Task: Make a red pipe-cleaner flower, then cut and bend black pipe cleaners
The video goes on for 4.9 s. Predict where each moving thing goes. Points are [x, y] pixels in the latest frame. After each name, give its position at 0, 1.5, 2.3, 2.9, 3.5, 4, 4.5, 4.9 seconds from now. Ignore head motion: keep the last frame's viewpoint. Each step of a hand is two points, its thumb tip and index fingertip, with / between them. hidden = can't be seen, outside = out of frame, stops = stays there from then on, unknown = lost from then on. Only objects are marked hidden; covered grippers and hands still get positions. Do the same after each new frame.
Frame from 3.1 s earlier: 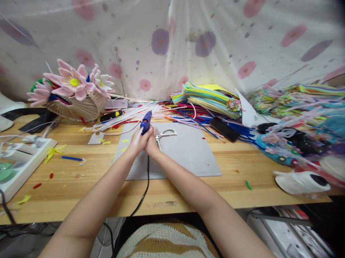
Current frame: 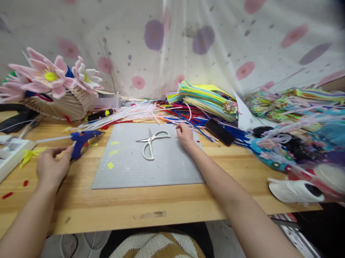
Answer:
bundle of pastel multicolored pipe cleaners: [206, 94] [203, 94] [200, 97] [199, 102] [172, 104] [156, 133] [158, 136] [159, 138]
left hand: [72, 150]/[65, 153] [115, 133]/[114, 134] [145, 126]/[144, 129] [149, 128]/[149, 123] [155, 128]/[152, 126] [161, 134]/[157, 130] [155, 130]/[155, 132] [160, 132]/[158, 131]
right hand: [179, 129]/[174, 128] [211, 104]/[208, 100] [202, 106]/[209, 96] [207, 104]/[205, 96] [178, 108]/[176, 105] [160, 136]/[159, 129] [162, 139]/[162, 130] [155, 142]/[155, 130]

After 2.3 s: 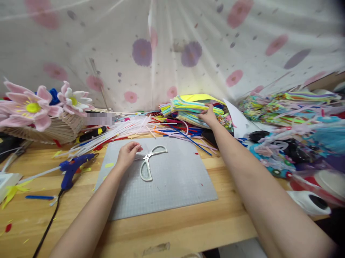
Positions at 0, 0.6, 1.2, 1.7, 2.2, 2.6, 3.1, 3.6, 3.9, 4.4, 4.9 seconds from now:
bundle of pastel multicolored pipe cleaners: [195, 107] [195, 111] [166, 120] [152, 156] [155, 159] [156, 162] [160, 159] [159, 160] [160, 160] [164, 162] [180, 150]
left hand: [141, 145]/[140, 147] [146, 146]/[146, 140] [152, 147]/[149, 144] [158, 155]/[154, 149] [152, 151]/[152, 152] [158, 154]/[156, 150] [154, 153]/[152, 154] [158, 159]/[158, 153] [153, 161]/[155, 155] [163, 159]/[162, 153] [150, 167]/[153, 157]
right hand: [198, 116]/[203, 106] [202, 115]/[200, 106] [174, 125]/[171, 121] [158, 157]/[156, 148] [160, 160]/[159, 149] [153, 166]/[152, 150] [158, 160]/[157, 145] [158, 157]/[158, 146] [161, 157]/[161, 146] [161, 167]/[158, 145] [182, 153]/[180, 138]

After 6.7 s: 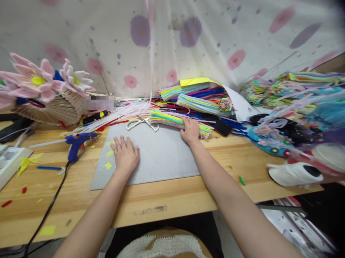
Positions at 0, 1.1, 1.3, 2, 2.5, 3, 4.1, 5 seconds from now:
bundle of pastel multicolored pipe cleaners: [180, 123] [183, 122] [182, 123] [182, 126] [177, 129] stops
left hand: [138, 146]/[130, 137] [130, 140]/[128, 136] [130, 141]/[126, 130] [130, 138]/[128, 143] [146, 137]/[144, 135] [149, 139]/[145, 133] [136, 134]/[131, 128] [148, 134]/[147, 127]
right hand: [182, 129]/[181, 118] [186, 128]/[185, 119] [184, 129]/[182, 119] [178, 130]/[177, 120] [171, 135]/[170, 123] [168, 136]/[165, 126] [165, 134]/[166, 124] [162, 138]/[163, 126]

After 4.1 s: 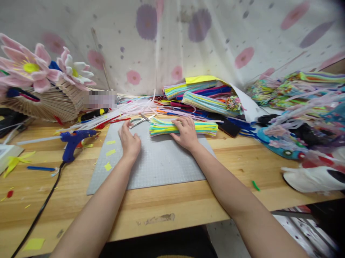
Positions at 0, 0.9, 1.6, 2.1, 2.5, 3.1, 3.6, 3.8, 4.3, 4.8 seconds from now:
white-handled scissors: [143, 120] [143, 120] [143, 120] [143, 120] [143, 120] [149, 121] [153, 123] [148, 120] [140, 114] [133, 117]
bundle of pastel multicolored pipe cleaners: [183, 128] [183, 129] [190, 123] [197, 121] stops
teal pipe cleaner: hidden hidden [144, 128] [149, 126] [155, 124] [169, 140] [170, 140] [170, 138] [174, 135] [162, 122]
left hand: [139, 132]/[134, 126] [152, 133]/[152, 125] [121, 131]/[120, 125] unknown
right hand: [171, 133]/[171, 122] [167, 138]/[168, 124] [180, 125]/[173, 117] [179, 119]/[181, 104] [165, 115]/[164, 102] [175, 136]/[172, 135] [175, 135]/[172, 134] [175, 136]/[172, 136] [176, 135]/[174, 134] [165, 124]/[164, 125]

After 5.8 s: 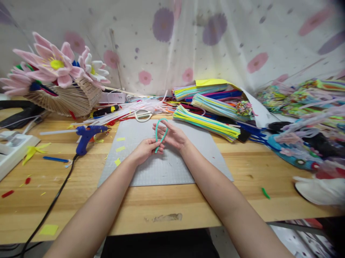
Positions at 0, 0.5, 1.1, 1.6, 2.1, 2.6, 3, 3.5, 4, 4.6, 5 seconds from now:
teal pipe cleaner: [161, 133] [169, 135] [169, 137] [170, 137] [165, 130] [167, 134] [165, 131] [164, 132] [166, 132] [167, 136] [167, 136]
left hand: [163, 142]/[164, 144] [167, 145]/[169, 146] [173, 153]/[171, 153] [172, 153]/[171, 152] [167, 149]/[167, 147] [164, 150]/[167, 148] [161, 148]/[164, 146] [161, 149]/[164, 147] [161, 148]/[163, 146] [162, 153]/[163, 150] [163, 154]/[163, 152]
right hand: [163, 121]/[162, 120] [163, 118]/[163, 124] [167, 115]/[164, 125] [173, 112]/[169, 124] [168, 118]/[160, 121] [169, 120]/[164, 117] [171, 118]/[165, 117] [172, 118]/[166, 117] [172, 119]/[170, 115] [172, 118]/[173, 120] [172, 119]/[171, 121]

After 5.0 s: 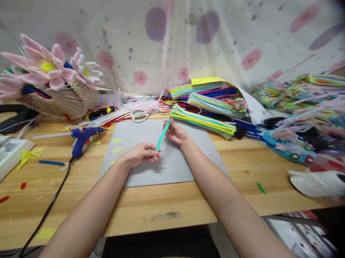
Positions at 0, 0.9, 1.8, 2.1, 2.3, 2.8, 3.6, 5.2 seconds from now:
teal pipe cleaner: [163, 136] [163, 137] [144, 127] [143, 130] stops
red pipe-cleaner flower: hidden [199, 106] [199, 106] [182, 132] [181, 117] [169, 109] [66, 115] outside
left hand: [160, 154]/[160, 152] [157, 159]/[160, 155] [140, 136]/[139, 137] [136, 135]/[130, 130] [145, 134]/[145, 132] [157, 136]/[160, 144] [104, 137]/[107, 142] [10, 121]/[16, 122]
right hand: [168, 118]/[167, 121] [166, 119]/[168, 121] [195, 146]/[200, 144] [181, 143]/[183, 143] [174, 131]/[176, 134] [154, 127]/[157, 127] [152, 132]/[152, 128] [160, 139]/[158, 139]

